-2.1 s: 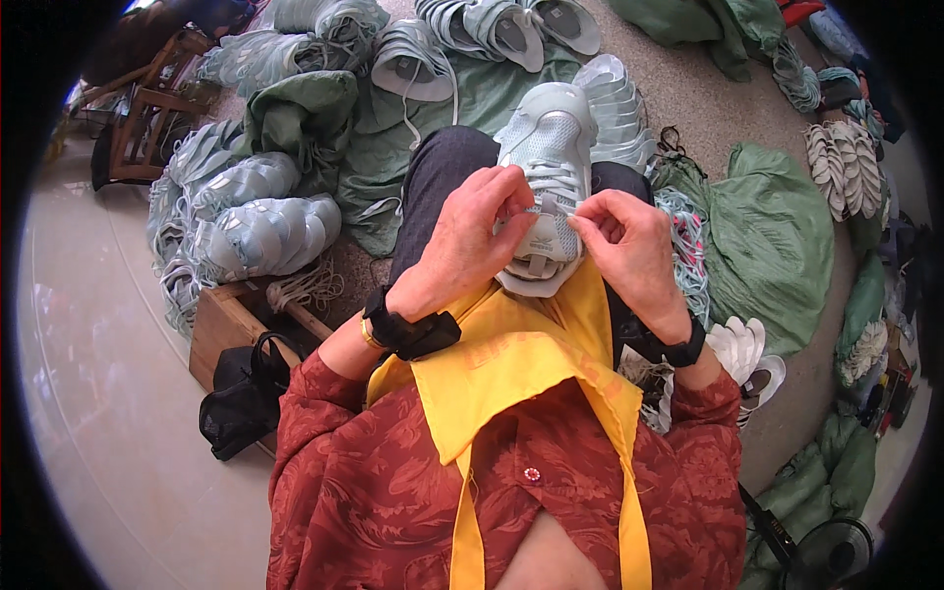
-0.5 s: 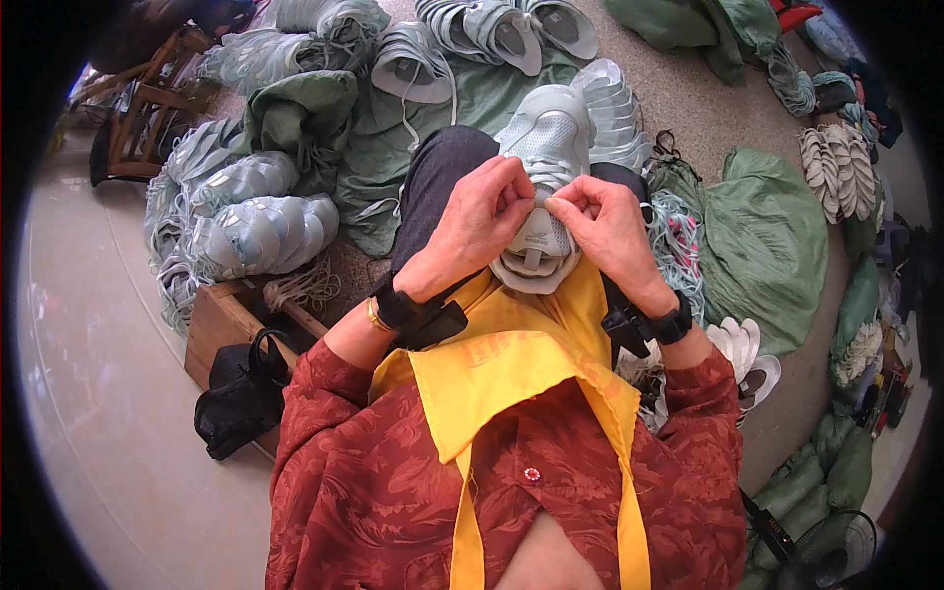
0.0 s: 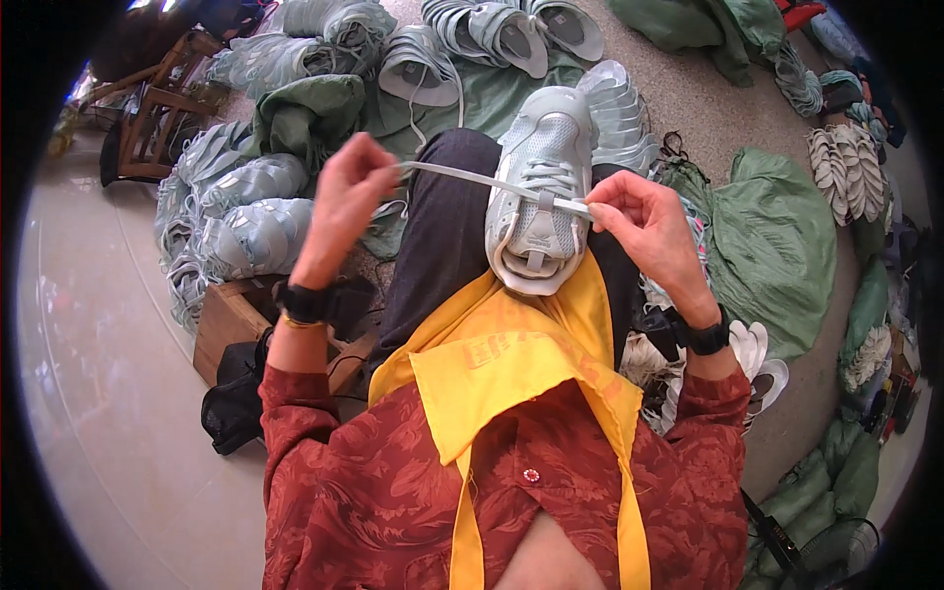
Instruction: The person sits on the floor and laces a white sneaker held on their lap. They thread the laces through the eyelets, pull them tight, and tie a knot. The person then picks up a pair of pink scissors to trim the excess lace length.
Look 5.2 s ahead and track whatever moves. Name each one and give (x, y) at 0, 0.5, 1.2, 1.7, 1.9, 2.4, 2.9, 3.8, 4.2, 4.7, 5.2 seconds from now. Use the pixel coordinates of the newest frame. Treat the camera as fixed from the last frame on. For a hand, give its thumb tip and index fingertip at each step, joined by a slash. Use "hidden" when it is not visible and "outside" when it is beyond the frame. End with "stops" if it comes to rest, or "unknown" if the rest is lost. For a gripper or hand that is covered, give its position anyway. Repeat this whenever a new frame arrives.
left hand: (395, 170)/(386, 170) (269, 188)/(266, 183) (480, 203)/(478, 197) (431, 196)/(424, 192) (422, 201)/(416, 197) (309, 196)/(301, 193) (254, 175)/(243, 176) (262, 122)/(261, 120) (421, 195)/(413, 199) (382, 113)/(389, 124) (486, 210)/(481, 213)
right hand: (589, 206)/(587, 204) (592, 226)/(592, 207) (609, 232)/(610, 222) (637, 236)/(639, 227) (652, 238)/(655, 228) (736, 260)/(736, 251) (750, 275)/(748, 266) (717, 217)/(715, 224) (672, 223)/(664, 214) (601, 213)/(600, 205) (592, 214)/(594, 208)

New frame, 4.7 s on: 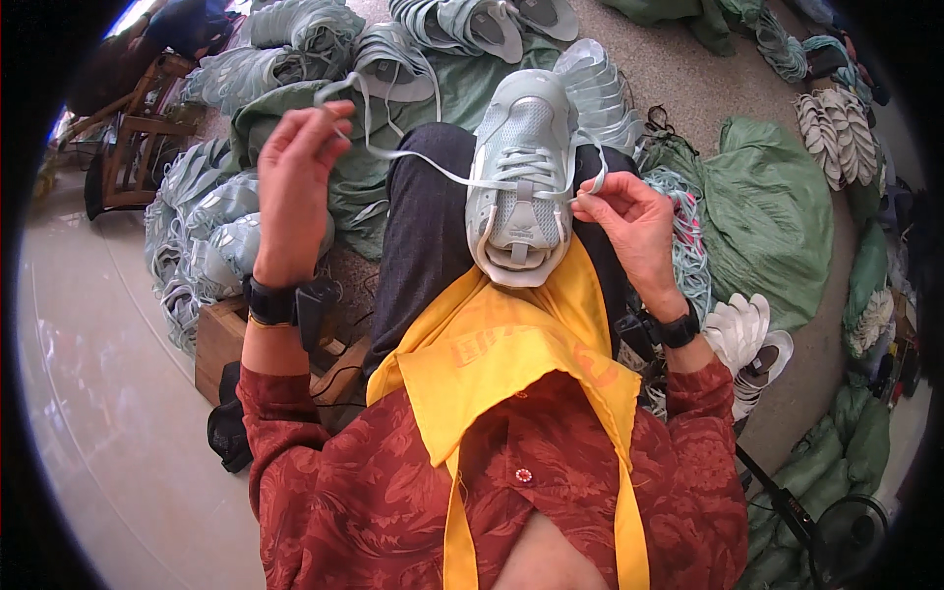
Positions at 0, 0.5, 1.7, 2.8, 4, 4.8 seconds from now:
pale blue shoelace: (525, 180) (524, 177) (523, 171) (524, 170) (518, 173) (540, 191)
left hand: (347, 118)/(356, 128) (465, 204)/(460, 209) (483, 192)/(474, 189) (488, 207)/(480, 190) (479, 187)/(472, 177) (517, 184)/(513, 196)
right hand: (585, 196)/(583, 188) (576, 198)/(578, 192) (571, 198)/(580, 196) (579, 214)/(568, 201) (556, 205)/(561, 203) (693, 193)/(676, 210)

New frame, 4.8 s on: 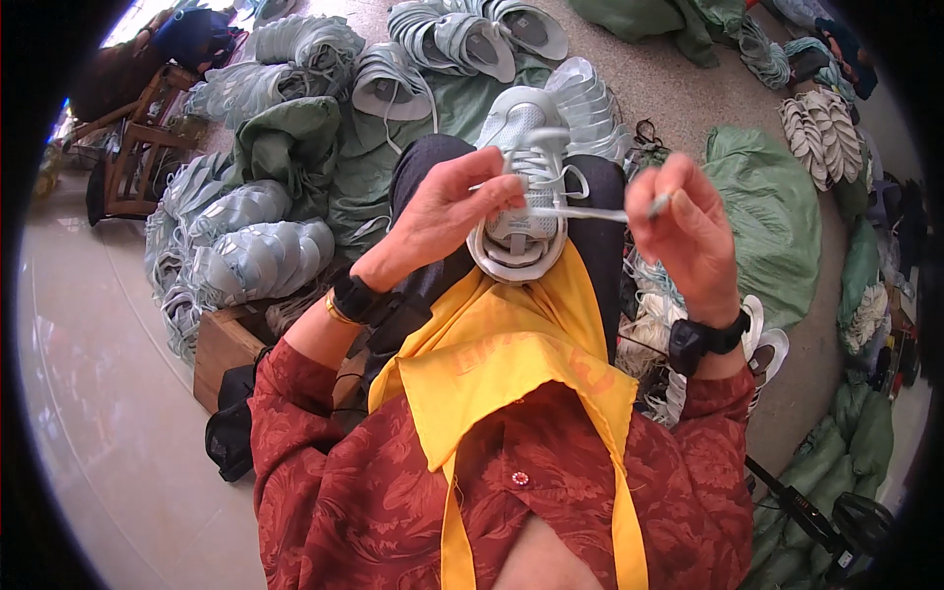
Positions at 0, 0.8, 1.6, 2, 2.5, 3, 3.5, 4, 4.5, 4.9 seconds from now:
left hand: (516, 185)/(512, 197) (460, 196)/(448, 175) (475, 172)/(468, 167) (494, 180)/(476, 193) (475, 173)/(455, 193) (464, 163)/(452, 180) (451, 212)/(441, 206) (415, 220)/(410, 216) (350, 233)/(346, 227) (354, 229)/(350, 228)
right hand: (677, 181)/(662, 198) (605, 211)/(607, 200) (563, 193)/(566, 212) (576, 173)/(576, 201) (576, 175)/(587, 195) (608, 202)/(613, 204) (599, 241)/(602, 232) (654, 244)/(655, 236) (660, 260)/(659, 254) (645, 265)/(645, 267)

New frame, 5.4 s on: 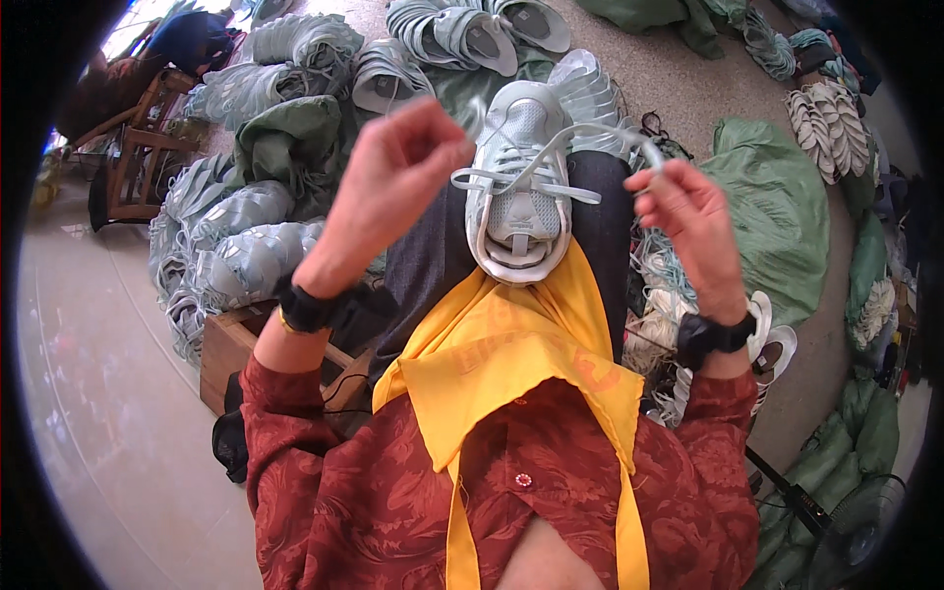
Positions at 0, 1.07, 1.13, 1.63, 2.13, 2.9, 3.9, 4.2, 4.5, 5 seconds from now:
left hand: (463, 147)/(455, 154) (464, 205)/(458, 203) (464, 204)/(458, 202) (464, 196)/(460, 194) (468, 201)/(464, 200) (489, 220)/(469, 207) (477, 215)/(469, 202) stops
right hand: (658, 179)/(647, 175) (576, 211)/(581, 209) (577, 212)/(580, 205) (577, 208)/(582, 204) (578, 208)/(583, 206) (572, 221)/(585, 214) (577, 222)/(572, 214) (561, 220)/(557, 212) (504, 271)/(510, 262) (495, 213)/(499, 207)

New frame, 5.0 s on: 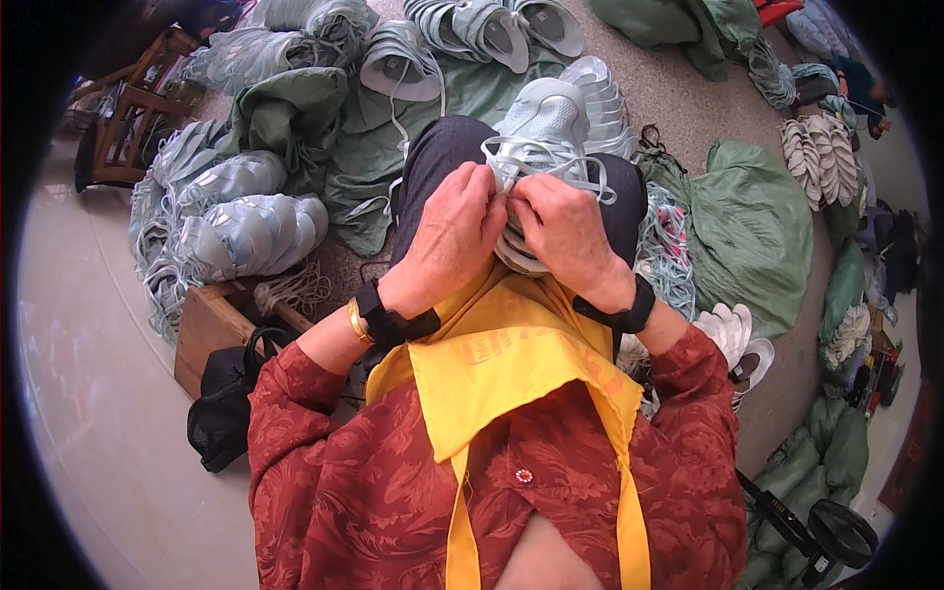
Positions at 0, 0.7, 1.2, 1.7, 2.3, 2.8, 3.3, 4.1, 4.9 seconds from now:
pale blue laced sneaker upper: (541, 165) (542, 174) (542, 174) (542, 174) (542, 174) (541, 174) (544, 173) (489, 158) (542, 156)
pale blue shoelace: (543, 158) (545, 174) (544, 180) (545, 180) (546, 180) (544, 177) (547, 166) (456, 129) (488, 130)
stack of unlaced pale blue sneaker uppers: hidden hidden hidden hidden hidden hidden hidden (560, 169) (594, 126)
left hand: (498, 204)/(489, 194) (505, 195)/(489, 187) (485, 179)/(478, 181) (479, 179)/(472, 190) (493, 170)/(493, 178) (478, 158)/(466, 170) (537, 281)/(540, 254) (475, 238)/(469, 198) (527, 231)/(534, 178)
right hand: (517, 203)/(521, 197) (608, 204)/(615, 199) (603, 219)/(607, 214) (613, 224)/(620, 218) (594, 229)/(601, 224) (582, 228)/(596, 213) (589, 209)/(604, 205) (560, 253)/(551, 239) (587, 220)/(587, 200)

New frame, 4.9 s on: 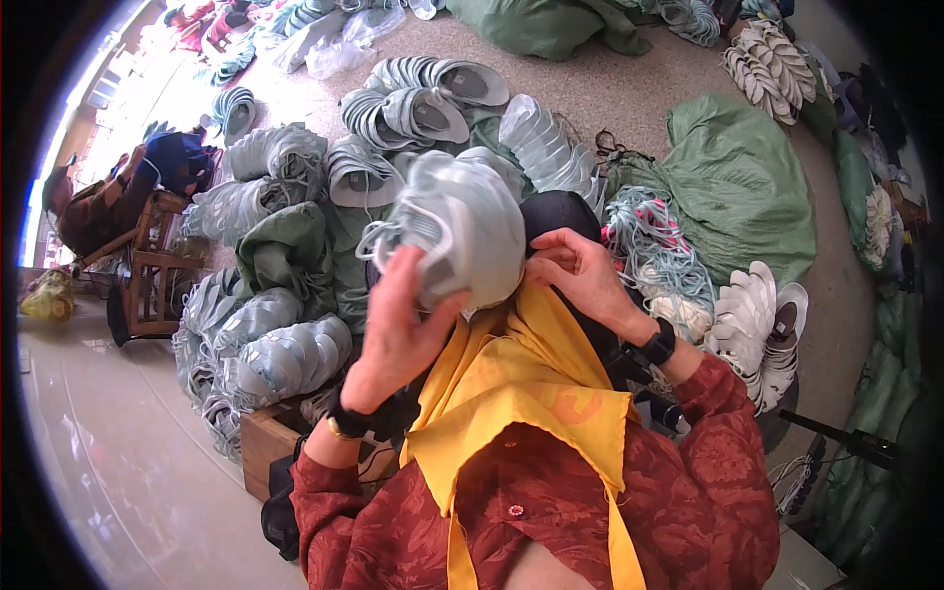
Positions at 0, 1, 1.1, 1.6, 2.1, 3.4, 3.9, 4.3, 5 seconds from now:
pale blue laced sneaker upper: (454, 233) (484, 148) (499, 143) (543, 148) (581, 197) (487, 202) (479, 190) (477, 161) hidden
pale blue shoelace: (395, 236) (427, 142) (449, 133) (511, 114) (563, 165) hidden hidden hidden hidden
stack of unlaced pale blue sneaker uppers: (503, 177) (461, 224) (461, 224) (442, 212) (439, 227) (475, 210) (475, 208) (474, 208) (476, 225)
left hand: (464, 301)/(447, 258) (437, 220)/(409, 202) (440, 227)/(421, 209) (482, 263)/(480, 232) (495, 311)/(494, 283) (466, 273)/(450, 273) (468, 273)/(453, 266) (463, 260)/(449, 247) (457, 264)/(450, 244)
right hand: (534, 263)/(531, 244) (581, 99)/(531, 106) (598, 96)/(542, 98) (657, 127)/(602, 112) (664, 194)/(642, 168) (521, 217)/(506, 214) (515, 205)/(495, 195) (533, 202)/(525, 181) (512, 260)/(515, 228)

